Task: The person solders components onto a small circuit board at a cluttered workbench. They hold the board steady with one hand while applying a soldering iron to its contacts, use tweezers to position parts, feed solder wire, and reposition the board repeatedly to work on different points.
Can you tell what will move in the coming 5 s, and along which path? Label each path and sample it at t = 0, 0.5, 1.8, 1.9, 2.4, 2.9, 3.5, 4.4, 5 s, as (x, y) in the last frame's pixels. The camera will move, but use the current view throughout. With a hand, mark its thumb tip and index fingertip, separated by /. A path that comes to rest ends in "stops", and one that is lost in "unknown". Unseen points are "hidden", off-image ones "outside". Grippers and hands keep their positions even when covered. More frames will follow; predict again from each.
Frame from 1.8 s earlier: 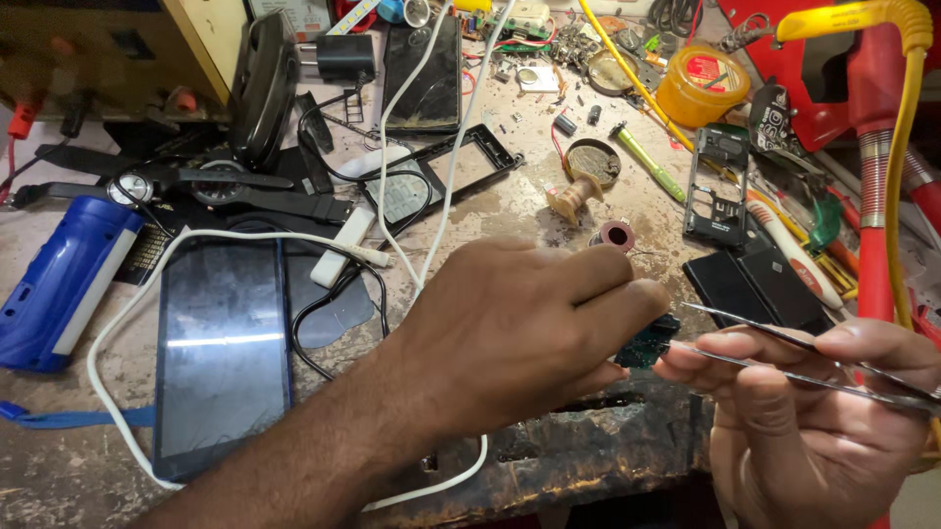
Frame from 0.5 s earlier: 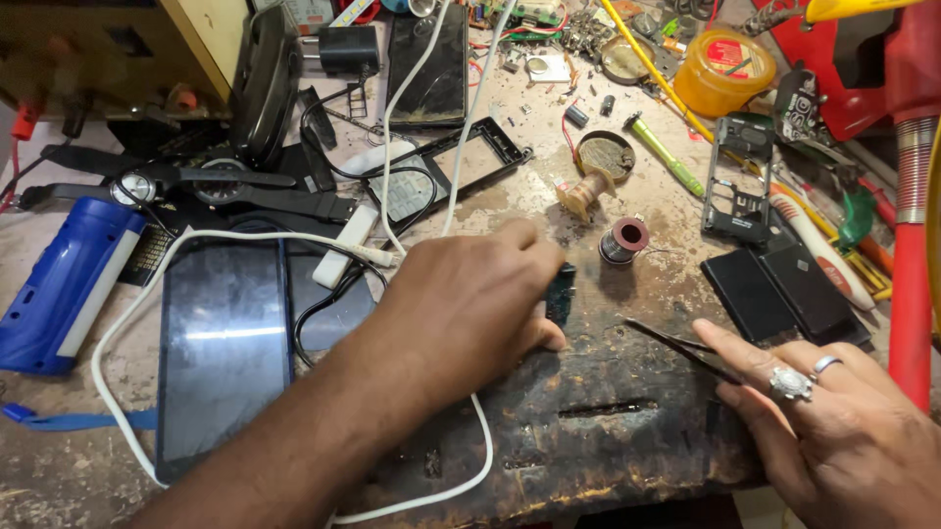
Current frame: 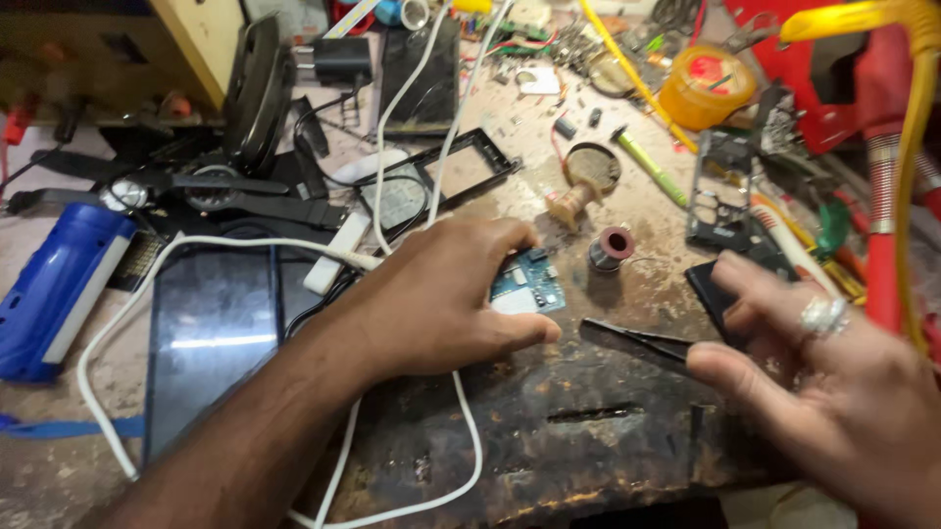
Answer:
small blue circuit board: (525, 285) (534, 285) (547, 272) (547, 272) (548, 265) (550, 284) stops
yellow-handled soldering iron: (806, 25) (826, 17) (847, 102) (853, 102) (828, 108) (890, 323) (821, 350) (788, 358) (775, 355)
left hand: (551, 338)/(521, 264) (544, 333)/(530, 272) (586, 319)/(527, 246) (587, 318)/(528, 247) (579, 312)/(522, 241) (584, 320)/(521, 264) (576, 316)/(520, 258) (571, 318)/(510, 261) (570, 314)/(507, 263)
right hand: (705, 362)/(736, 268) (771, 44)/(822, 29) (828, 84)/(832, 117) (838, 79)/(839, 113) (831, 84)/(835, 113) (907, 369)/(887, 349) (846, 390)/(831, 369) (813, 365)/(788, 359) (809, 366)/(776, 363)

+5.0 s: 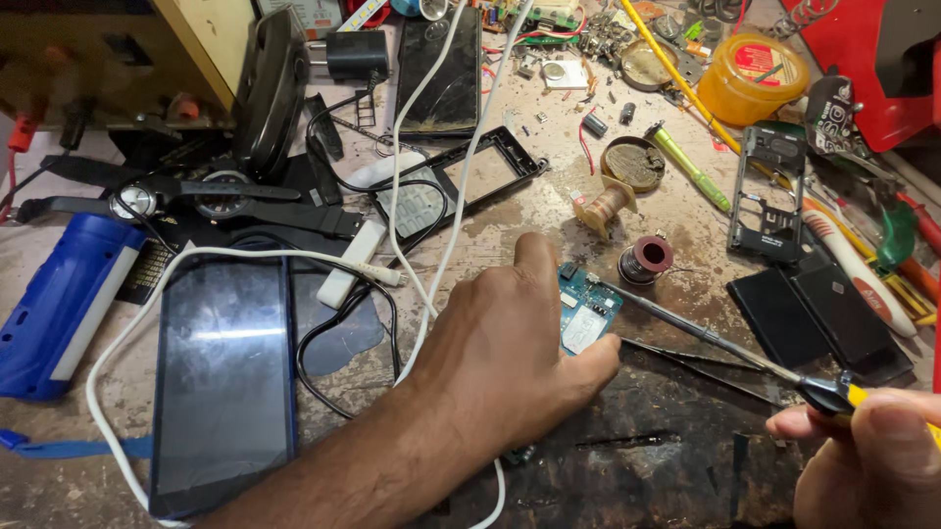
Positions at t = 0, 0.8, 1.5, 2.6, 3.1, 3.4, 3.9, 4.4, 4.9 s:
right hand: (874, 398)/(831, 390) (882, 408)/(821, 397) (881, 407)/(814, 409) (879, 403)/(808, 431) (898, 404)/(817, 413) (894, 407)/(812, 414) (885, 403)/(816, 433) (880, 404)/(811, 430) (875, 403)/(807, 426)

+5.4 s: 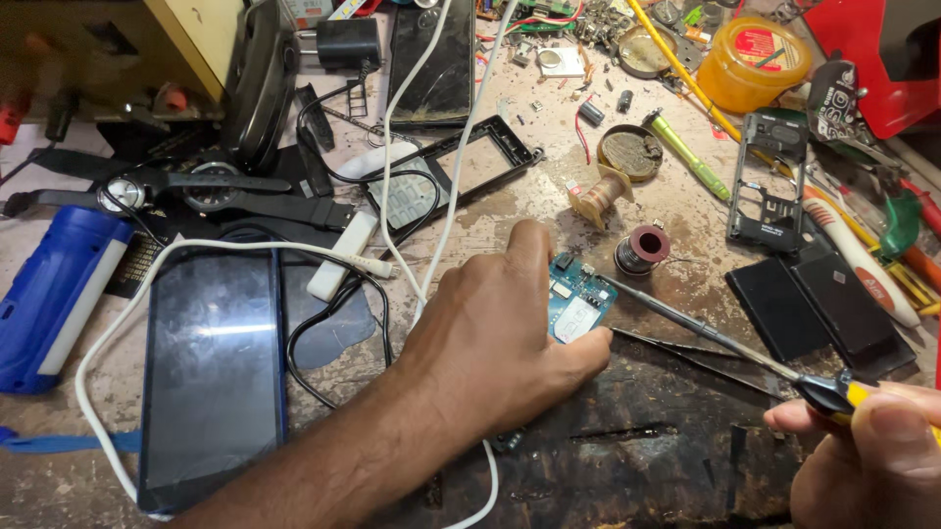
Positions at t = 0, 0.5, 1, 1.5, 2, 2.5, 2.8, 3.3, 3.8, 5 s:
small blue circuit board: (578, 301) (578, 301) (578, 301) (579, 302) (578, 303) (582, 306) (585, 306) (578, 292) (576, 269) (512, 347)
yellow-handled soldering iron: (844, 397) (840, 395) (839, 395) (841, 396) (842, 396) (832, 400) (829, 397) outside (874, 186) (884, 420)
left hand: (596, 339)/(531, 277) (597, 338)/(534, 276) (596, 338)/(532, 279) (596, 338)/(532, 279) (597, 338)/(534, 275) (598, 336)/(538, 272) (598, 335)/(542, 272) (607, 329)/(546, 249) (607, 310)/(555, 235) (527, 403)/(488, 320)
right hand: (876, 400)/(808, 419) (877, 399)/(808, 423) (877, 406)/(812, 423) (880, 409)/(815, 419) (880, 403)/(812, 426) (877, 405)/(827, 424) (859, 402)/(835, 415) (918, 244)/outside (858, 164)/(899, 175) (875, 397)/(869, 393)

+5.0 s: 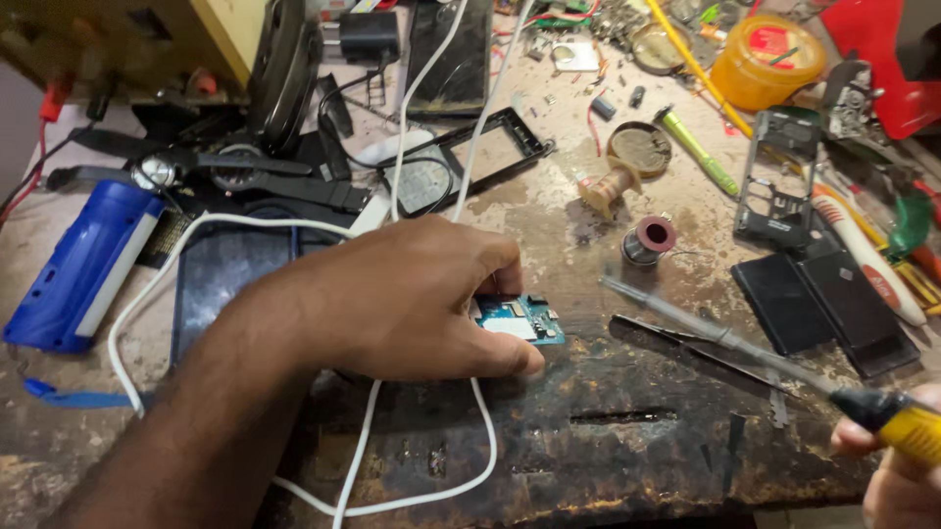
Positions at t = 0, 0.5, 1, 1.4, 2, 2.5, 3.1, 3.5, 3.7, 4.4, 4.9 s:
small blue circuit board: (518, 322) (493, 339) stops
yellow-handled soldering iron: (885, 416) (811, 484) (799, 477) (807, 471) (799, 467) (800, 451) (821, 442) (799, 447) (795, 453) (765, 452) (780, 439)
left hand: (529, 372)/(496, 298) (490, 380)/(467, 318) (482, 381)/(464, 315) (488, 382)/(470, 311) (490, 387)/(468, 317) (487, 387)/(468, 318) (488, 390)/(468, 320) (486, 387)/(470, 319) (483, 389)/(469, 322) (484, 392)/(476, 313) (488, 392)/(469, 316)
right hand: (877, 393)/(872, 389) (828, 449)/(813, 434) (842, 466)/(816, 447) (842, 463)/(815, 439) (850, 456)/(827, 437) (860, 459)/(831, 437) (865, 475)/(834, 429) (863, 477)/(828, 429) (835, 454)/(821, 439) (813, 475)/(796, 432) (825, 483)/(832, 458)

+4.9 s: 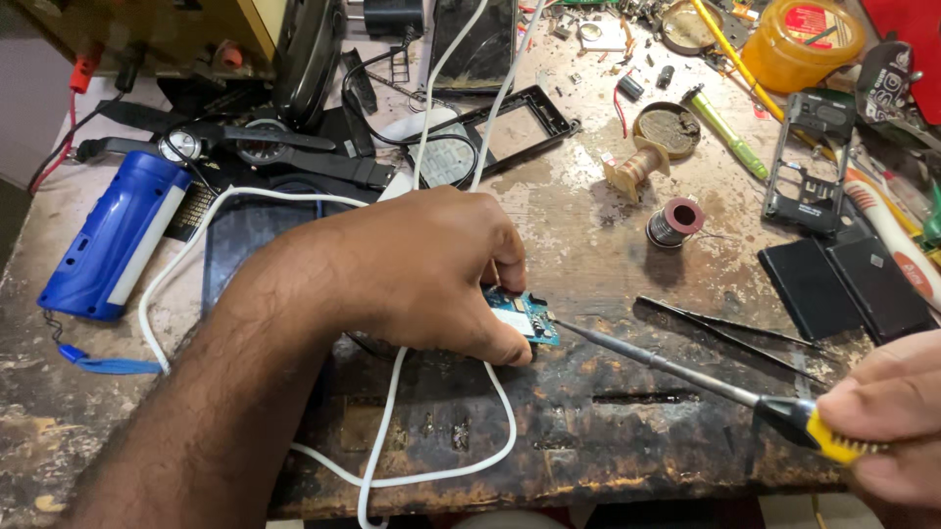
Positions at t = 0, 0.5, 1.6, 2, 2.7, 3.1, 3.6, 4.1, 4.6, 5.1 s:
right hand: (852, 466)/(862, 440) (877, 479)/(872, 431) (874, 422)/(844, 411) (860, 394)/(844, 415) (864, 421)/(861, 395) (856, 396)/(854, 367) (830, 435)/(873, 423) (827, 429)/(878, 430) (851, 414)/(848, 385) (857, 423)/(844, 389)

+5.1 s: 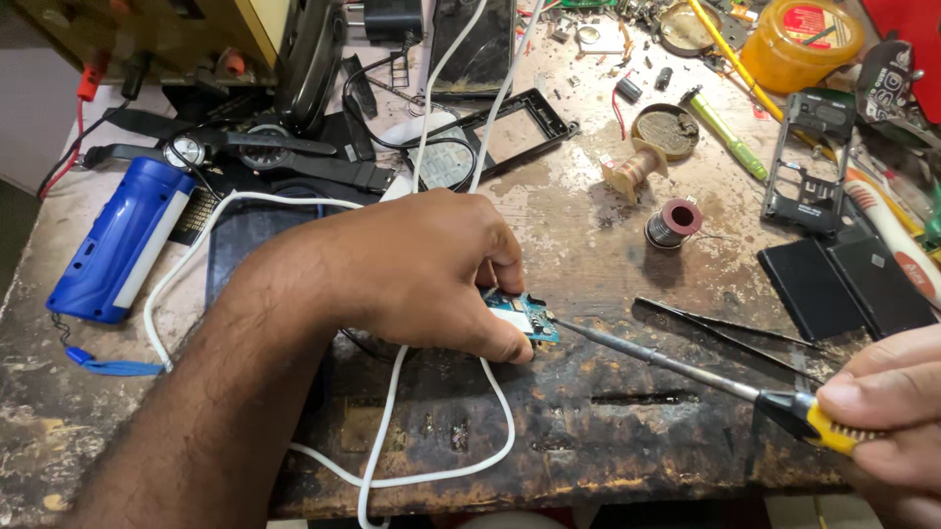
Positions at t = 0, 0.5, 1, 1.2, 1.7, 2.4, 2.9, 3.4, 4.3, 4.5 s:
small blue circuit board: (519, 317) (519, 318) (519, 317) (517, 318) (560, 288) stops
yellow-handled soldering iron: (809, 416) (806, 415) (806, 414) (804, 415) (922, 356) (840, 381) (836, 376) stops
left hand: (515, 360)/(500, 289) (518, 362)/(498, 290) (515, 363)/(498, 289) (516, 364)/(496, 292) (563, 341)/(549, 265) (557, 336)/(548, 272) (556, 341)/(544, 272) (556, 343)/(546, 269) (551, 342)/(541, 272) (549, 339)/(543, 271)
right hand: (860, 424)/(846, 390) (871, 426)/(852, 401) (870, 436)/(855, 398) (855, 422)/(841, 393) (868, 407)/(851, 391) (854, 407)/(854, 384) (861, 402)/(856, 380) (869, 399)/(861, 380) (886, 396)/(872, 379) (891, 395)/(874, 378)

